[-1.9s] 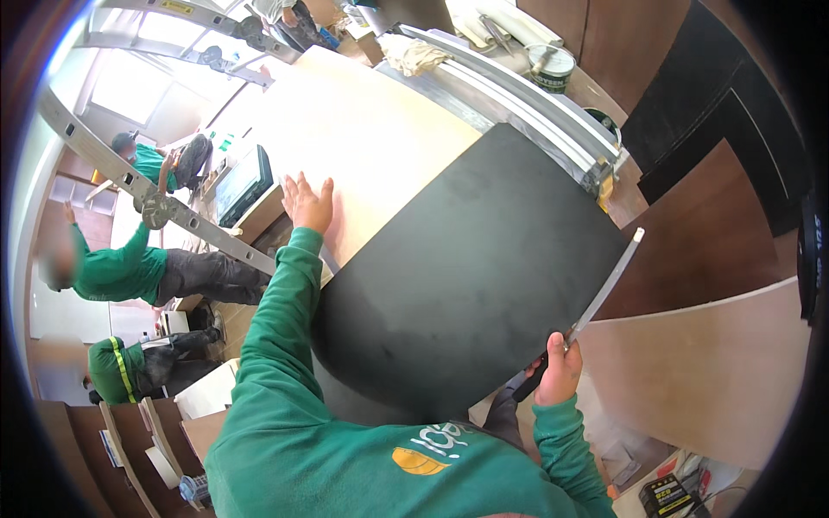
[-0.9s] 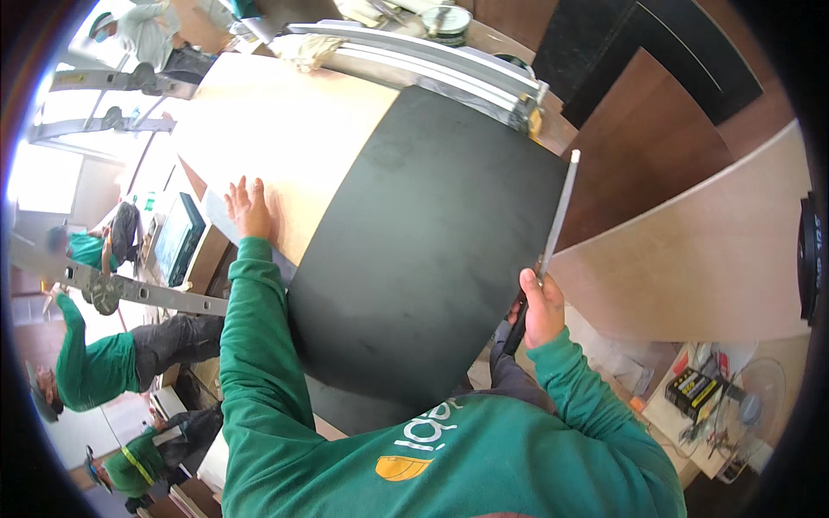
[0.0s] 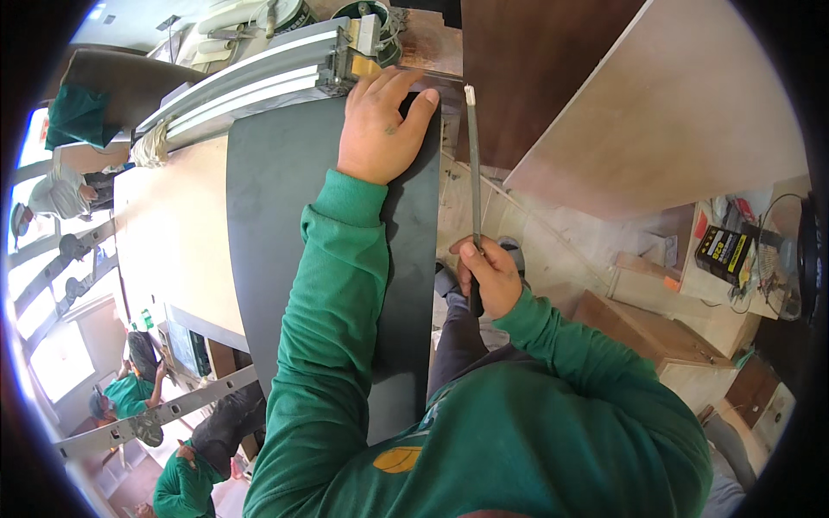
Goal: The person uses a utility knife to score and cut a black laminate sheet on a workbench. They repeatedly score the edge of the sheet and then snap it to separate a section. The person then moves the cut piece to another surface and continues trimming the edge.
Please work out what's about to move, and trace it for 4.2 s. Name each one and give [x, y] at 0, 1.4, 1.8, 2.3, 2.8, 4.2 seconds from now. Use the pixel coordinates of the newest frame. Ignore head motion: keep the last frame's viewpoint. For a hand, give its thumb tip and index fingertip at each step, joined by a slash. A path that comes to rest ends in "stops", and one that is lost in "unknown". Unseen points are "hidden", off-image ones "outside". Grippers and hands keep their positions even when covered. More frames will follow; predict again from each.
long metal file with black handle: [475, 201] [455, 197] [464, 188] [471, 189] [472, 188] [457, 190]
left hand: [428, 91]/[420, 71] [437, 132]/[446, 99] [481, 139]/[441, 96] [482, 142]/[433, 96] [484, 141]/[434, 95] [459, 133]/[422, 64]
right hand: [464, 245]/[456, 256] [465, 229]/[448, 256] [471, 220]/[432, 223] [476, 223]/[440, 210] [477, 223]/[440, 214] [470, 223]/[450, 253]

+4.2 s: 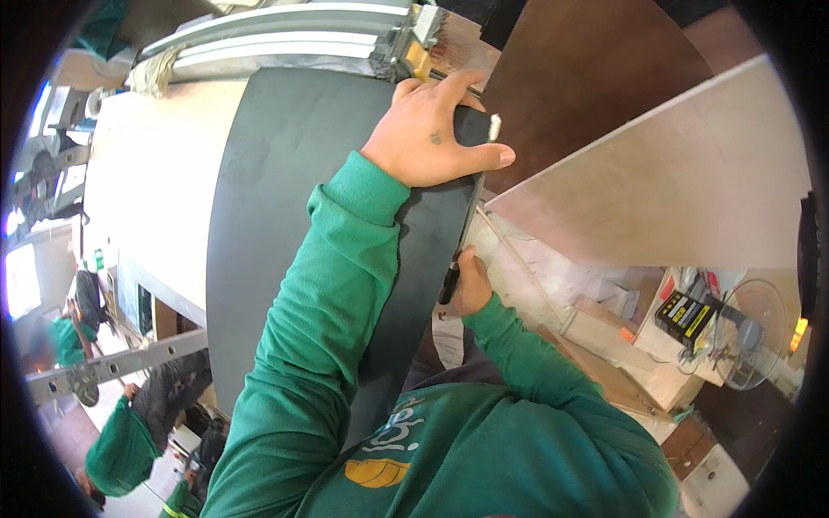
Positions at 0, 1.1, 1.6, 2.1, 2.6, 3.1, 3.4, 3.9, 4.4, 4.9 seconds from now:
long metal file with black handle: [471, 210] [493, 183] [488, 173] [486, 165] [481, 164] [496, 148] [496, 147] [496, 143] [488, 150] [538, 127]
left hand: [501, 158]/[484, 76] [528, 145]/[477, 82] [511, 140]/[475, 75] [511, 124]/[466, 76] [507, 124]/[457, 64] [530, 109]/[478, 83] [527, 112]/[465, 58] [529, 102]/[459, 34] [514, 93]/[457, 42] [452, 33]/[453, 43]
right hand: [468, 243]/[438, 267] [451, 233]/[447, 227] [455, 226]/[441, 238] [475, 201]/[446, 223] [470, 198]/[439, 221] [484, 183]/[444, 197] [476, 189]/[447, 186] [482, 180]/[449, 192] [482, 181]/[452, 207] [480, 169]/[471, 167]

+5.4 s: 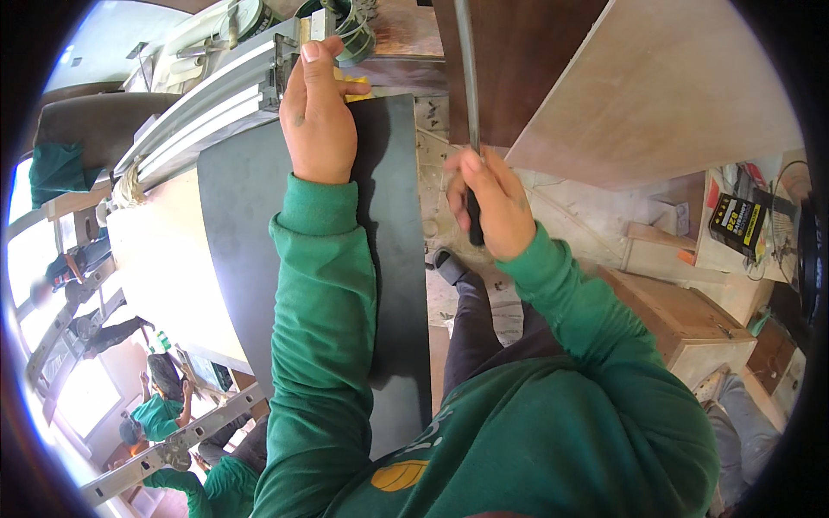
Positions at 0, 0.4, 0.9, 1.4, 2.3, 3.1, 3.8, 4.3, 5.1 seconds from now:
long metal file with black handle: [471, 104] [488, 124] [473, 90] [482, 74] [448, 69] [427, 68] [440, 61] [475, 42] [465, 61]
left hand: [307, 44]/[340, 44] [307, 44]/[342, 45] [312, 45]/[344, 45] [310, 47]/[343, 46] [335, 43]/[352, 45] stops
right hand: [455, 162]/[454, 174] [434, 208]/[434, 200] [427, 161]/[428, 152] [442, 134]/[442, 136] [422, 144]/[432, 142] [429, 136]/[433, 145] [420, 130]/[428, 133] [446, 112]/[448, 111] [436, 139]/[430, 130]

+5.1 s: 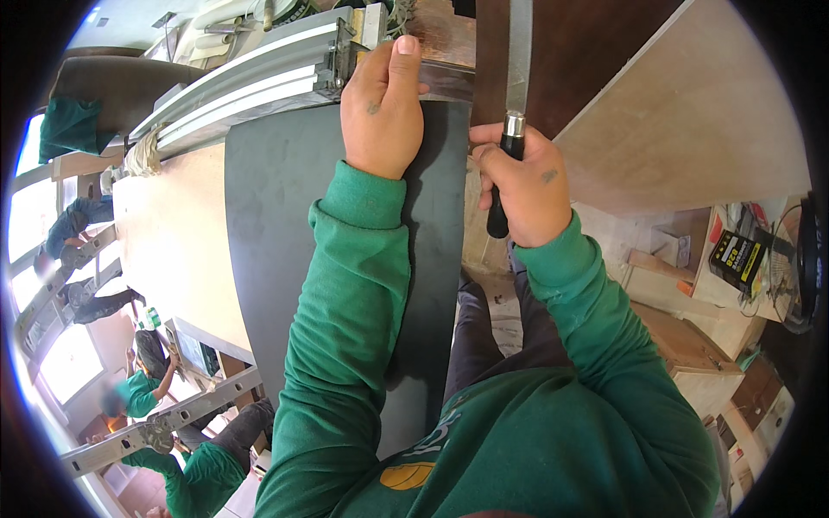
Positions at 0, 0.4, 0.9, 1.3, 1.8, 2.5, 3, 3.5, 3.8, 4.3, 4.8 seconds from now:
long metal file with black handle: [518, 80] [511, 68] [536, 64] [508, 68] [519, 53] [498, 79] [500, 76] [545, 75] [511, 128] [479, 150] [468, 150]
left hand: [406, 41]/[417, 47] [406, 41]/[416, 47] [407, 41]/[417, 48] [406, 41]/[418, 48] [407, 40]/[418, 47] [406, 41]/[416, 47] [407, 40]/[419, 56] [410, 42]/[418, 48] [429, 53]/[437, 44] [487, 90]/[479, 72] [470, 87]/[465, 56]
right hand: [482, 150]/[475, 140] [470, 129]/[473, 131] [491, 118]/[495, 123] [477, 125]/[478, 132] [482, 108]/[480, 110] [476, 129]/[484, 144] [476, 138]/[483, 143] [499, 133]/[502, 142] [498, 194]/[496, 197] [478, 187]/[454, 216] [473, 185]/[461, 224]

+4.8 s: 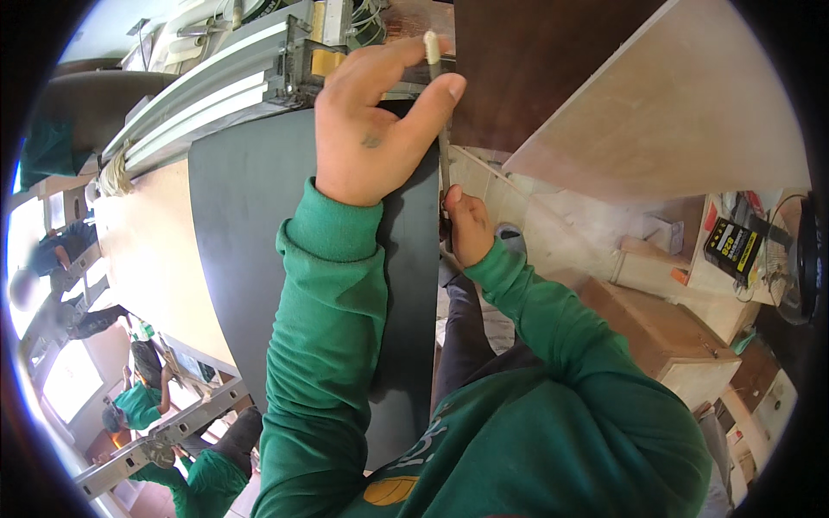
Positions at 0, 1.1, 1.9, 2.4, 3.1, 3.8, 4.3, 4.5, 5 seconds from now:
long metal file with black handle: [443, 149] [431, 150] [484, 68] [482, 57] [478, 51] [487, 86] [503, 72] [499, 67] [496, 60]
left hand: [439, 80]/[432, 44] [440, 89]/[433, 75] [372, 41]/[398, 38] [386, 37]/[405, 39] [381, 42]/[405, 44] [377, 41]/[404, 43] [387, 39]/[402, 39] stops
right hand: [451, 184]/[441, 226] [436, 182]/[424, 222] [432, 116]/[422, 98] [435, 105]/[430, 100] [441, 93]/[437, 89] [446, 139]/[440, 115] [450, 122]/[439, 112] [449, 120]/[439, 110] [452, 108]/[445, 112]

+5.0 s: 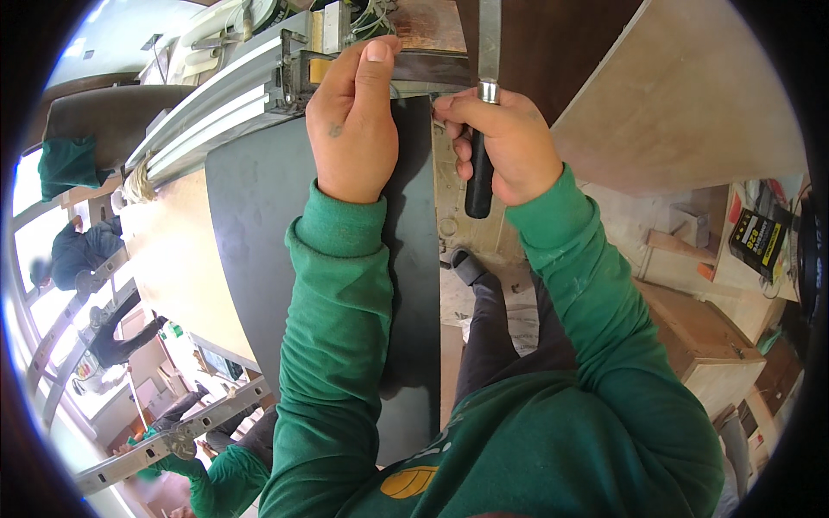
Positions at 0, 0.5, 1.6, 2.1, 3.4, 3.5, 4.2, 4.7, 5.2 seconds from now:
long metal file with black handle: [490, 54] [469, 43] [472, 48] [487, 57] [519, 74] [486, 99] [426, 125] [433, 134] [411, 143]
left hand: [373, 48]/[395, 45] [379, 46]/[396, 47] [383, 47]/[401, 44] [384, 45]/[398, 50] [387, 47]/[397, 46] [379, 46]/[397, 45] [429, 65]/[413, 69] [433, 78]/[425, 71] [424, 79]/[421, 71]
right hand: [450, 106]/[444, 111] [442, 100]/[438, 104] [439, 106]/[444, 110] [449, 127]/[445, 121] [479, 135]/[484, 134] [480, 155]/[482, 151] [445, 152]/[444, 203] [441, 160]/[445, 207] [441, 166]/[437, 215]

